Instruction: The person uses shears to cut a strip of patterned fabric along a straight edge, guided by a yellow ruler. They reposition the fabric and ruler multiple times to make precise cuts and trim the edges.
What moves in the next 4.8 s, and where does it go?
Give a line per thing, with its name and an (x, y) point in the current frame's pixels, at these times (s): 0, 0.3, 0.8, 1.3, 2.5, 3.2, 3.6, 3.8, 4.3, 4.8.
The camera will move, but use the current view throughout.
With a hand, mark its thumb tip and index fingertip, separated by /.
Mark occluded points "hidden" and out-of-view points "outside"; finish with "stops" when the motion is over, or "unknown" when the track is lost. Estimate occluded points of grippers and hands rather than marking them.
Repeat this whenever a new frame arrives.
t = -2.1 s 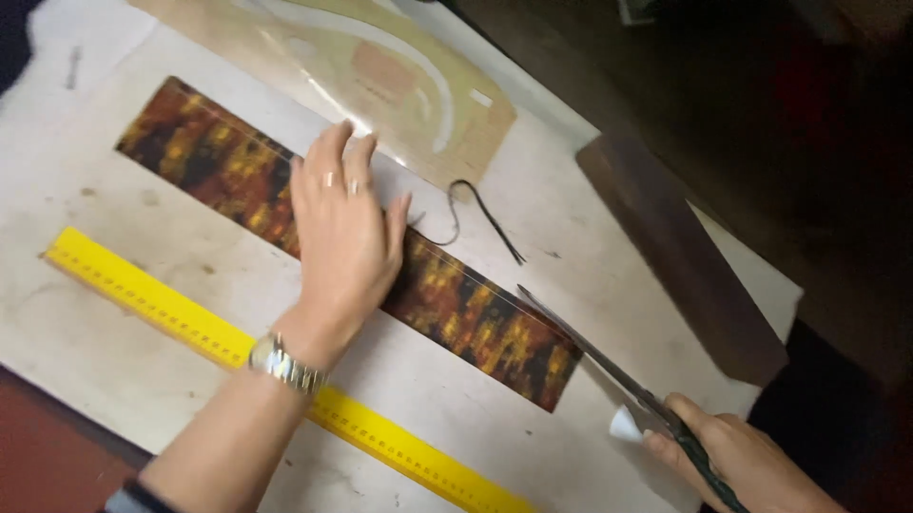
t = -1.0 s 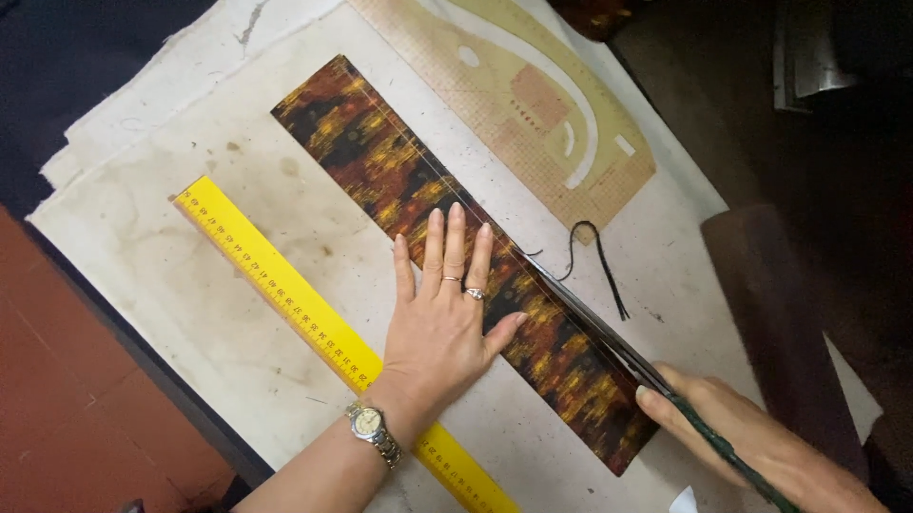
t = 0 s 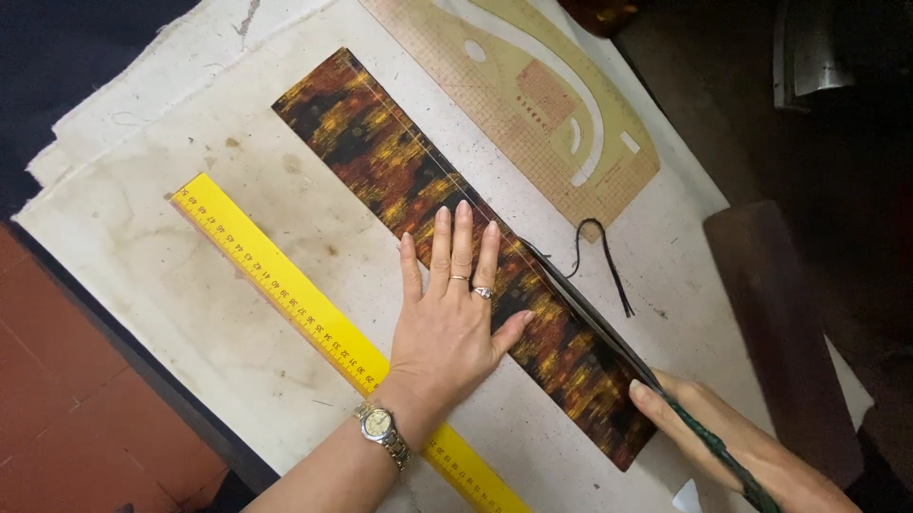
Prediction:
green-handled shears: (646, 375) (645, 374) (643, 377) (642, 378) (623, 361) (616, 344) (619, 346) (623, 347) (604, 326) (602, 325)
left hand: (536, 312)/(495, 224) (536, 312)/(495, 224) (535, 313)/(494, 223) (535, 313)/(495, 224) (539, 311)/(496, 222) (540, 309)/(486, 219) (537, 309)/(485, 217) (520, 270)/(467, 191) (488, 237)/(441, 151) (487, 238)/(437, 150)
right hand: outside/(631, 393) outside/(633, 389) (644, 417)/(624, 371) (626, 399)/(627, 403) (606, 373)/(609, 405) (597, 352)/(595, 382) (603, 357)/(590, 372) (611, 358)/(594, 374) (587, 337)/(595, 368) (584, 337)/(566, 358)

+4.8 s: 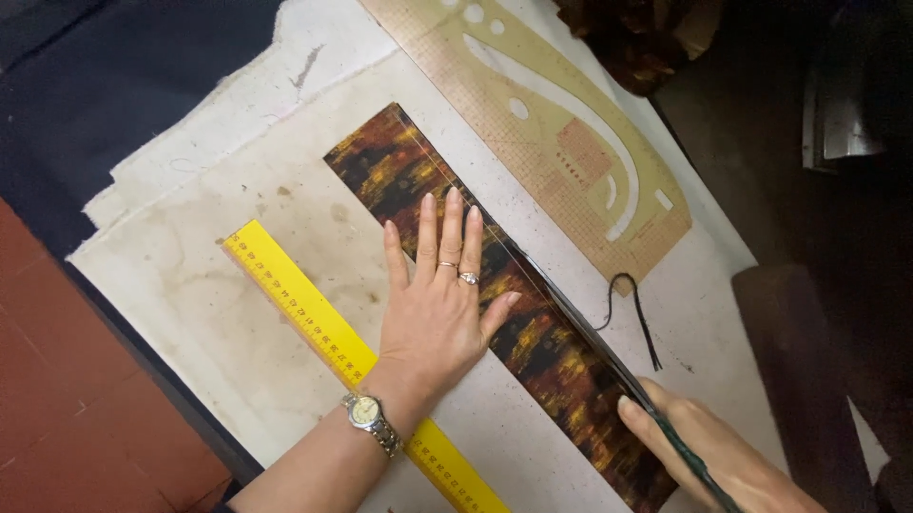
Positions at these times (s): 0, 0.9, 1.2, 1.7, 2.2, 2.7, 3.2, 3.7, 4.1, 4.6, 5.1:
green-handled shears: (631, 385) (614, 358) (600, 343) (593, 341) (587, 337) (583, 330) (571, 313) (572, 314) (558, 297) (551, 290) (543, 280)
left hand: (522, 294)/(478, 208) (520, 292)/(472, 207) (521, 292)/(472, 207) (517, 296)/(469, 211) (461, 233)/(422, 149) (465, 237)/(426, 153) (464, 234)/(426, 150) (466, 232)/(422, 146) (467, 233)/(418, 147) stops
right hand: (614, 397)/(592, 414) (600, 374)/(593, 403) (581, 355)/(592, 390) (577, 358)/(586, 392) (570, 351)/(570, 383) (567, 348)/(556, 362) (545, 320)/(549, 326) (555, 330)/(566, 362) (539, 308)/(559, 346) (531, 303)/(550, 340) (525, 293)/(567, 329)

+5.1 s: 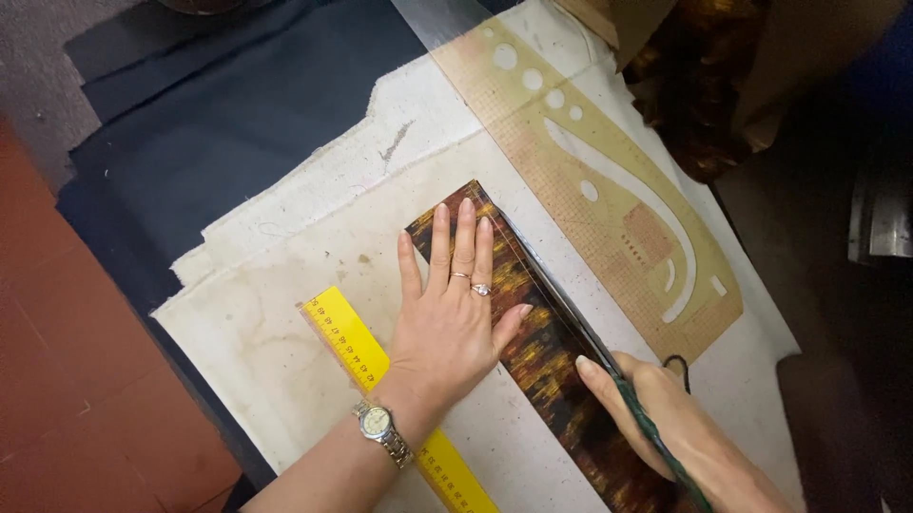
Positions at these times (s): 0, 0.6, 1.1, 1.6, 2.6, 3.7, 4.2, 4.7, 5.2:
green-handled shears: (599, 351) (589, 337) (586, 328) (676, 359) outside outside outside outside outside
thin dark fabric trimmings: (680, 359) (680, 359) (680, 359) (680, 359) (680, 359) (696, 379) (711, 411) outside hidden
left hand: (533, 305)/(487, 218) (532, 303)/(487, 216) (531, 303)/(486, 216) (534, 298)/(490, 217) (656, 384)/(640, 354) (682, 375)/(700, 364) (723, 407)/(711, 410) outside outside
right hand: (580, 362)/(621, 403) (569, 347)/(591, 387) (563, 339)/(595, 379) (652, 416)/(639, 426) outside outside outside outside outside

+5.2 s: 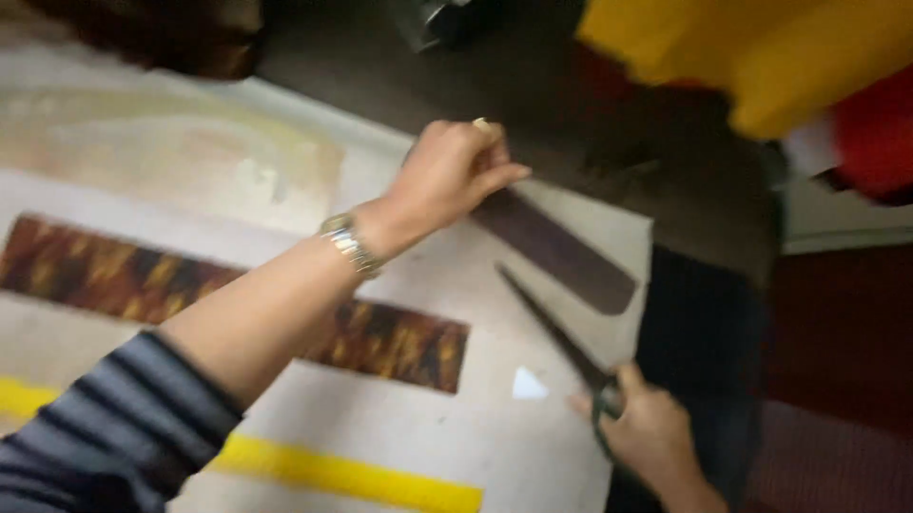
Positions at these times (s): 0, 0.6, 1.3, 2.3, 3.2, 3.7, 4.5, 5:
green-handled shears: (588, 373) (583, 319) (584, 304) stops
yellow straight ruler: (235, 455) (221, 449) (233, 436) (202, 493) stops
translucent curved pattern ruler: (157, 154) (157, 154) (157, 154) (139, 159) (53, 281) outside (45, 376) (184, 334)
white triangular tailor's chalk: (528, 385) (528, 385) (527, 384) (436, 318) (437, 332) outside (239, 436) (346, 324)
left hand: (528, 172)/(492, 173) (257, 473)/(255, 431) (267, 481)/(259, 449) (211, 216)/(242, 171) unknown
right hand: (574, 402)/(613, 385) (584, 376)/(601, 327) (525, 405)/(542, 395) (428, 334)/(431, 328) (427, 344)/(427, 340) outside (214, 456)/(215, 440) (336, 336)/(340, 338)

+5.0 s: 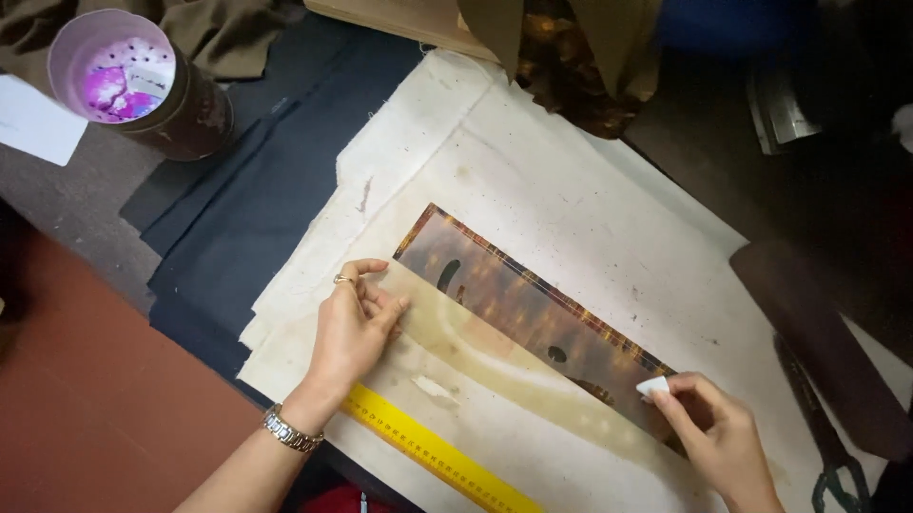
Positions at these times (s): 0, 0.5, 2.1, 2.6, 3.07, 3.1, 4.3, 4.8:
translucent curved pattern ruler: (528, 349) (547, 346) (548, 340) (553, 333) (545, 352) (547, 351) (563, 333) (559, 335)
white triangular tailor's chalk: (653, 386) (772, 440) hidden hidden (774, 481) (776, 480) hidden hidden
left hand: (405, 298)/(388, 271) (405, 299)/(387, 276) (396, 293)/(378, 282) (434, 279)/(408, 236) (404, 278)/(387, 262) (403, 279)/(388, 263) (412, 279)/(411, 249) (414, 281)/(410, 250)
right hand: (657, 398)/(655, 399) (775, 442)/(772, 451) unknown

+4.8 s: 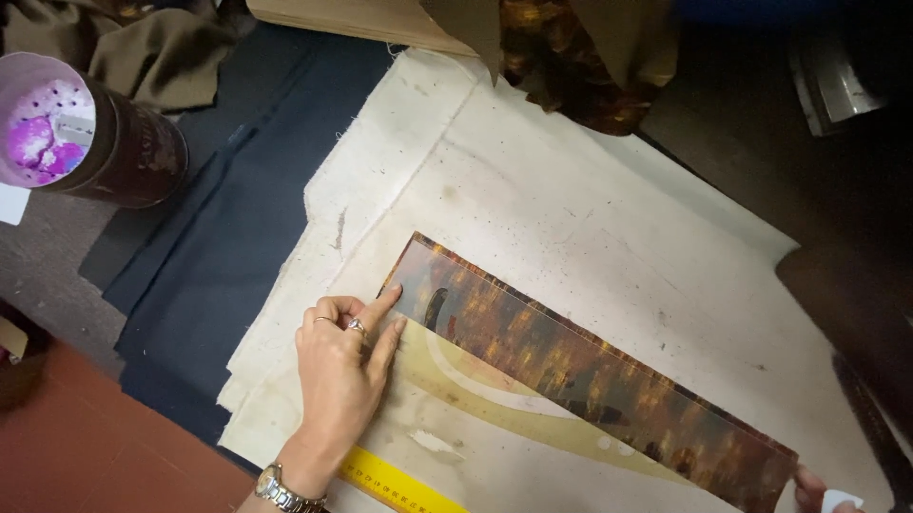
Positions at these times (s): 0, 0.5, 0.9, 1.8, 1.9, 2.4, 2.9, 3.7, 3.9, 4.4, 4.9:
translucent curved pattern ruler: (568, 385) (567, 386) (556, 379) (550, 376) (555, 379) (562, 385) (569, 388) (543, 380) (533, 382) (517, 366) (492, 342)
white triangular tailor's chalk: hidden (840, 507) (839, 511) (846, 511) (812, 496) (735, 470) (689, 417) (606, 322) (584, 296) (496, 321) (496, 319)
left hand: (398, 323)/(392, 288) (397, 322)/(394, 289) (394, 322)/(395, 292) (391, 323)/(385, 287) (393, 325)/(388, 288) (400, 324)/(398, 291) (399, 325)/(411, 289) (461, 342)/(446, 280) (453, 342)/(445, 281) (461, 340)/(429, 283) (390, 335)/(368, 312)

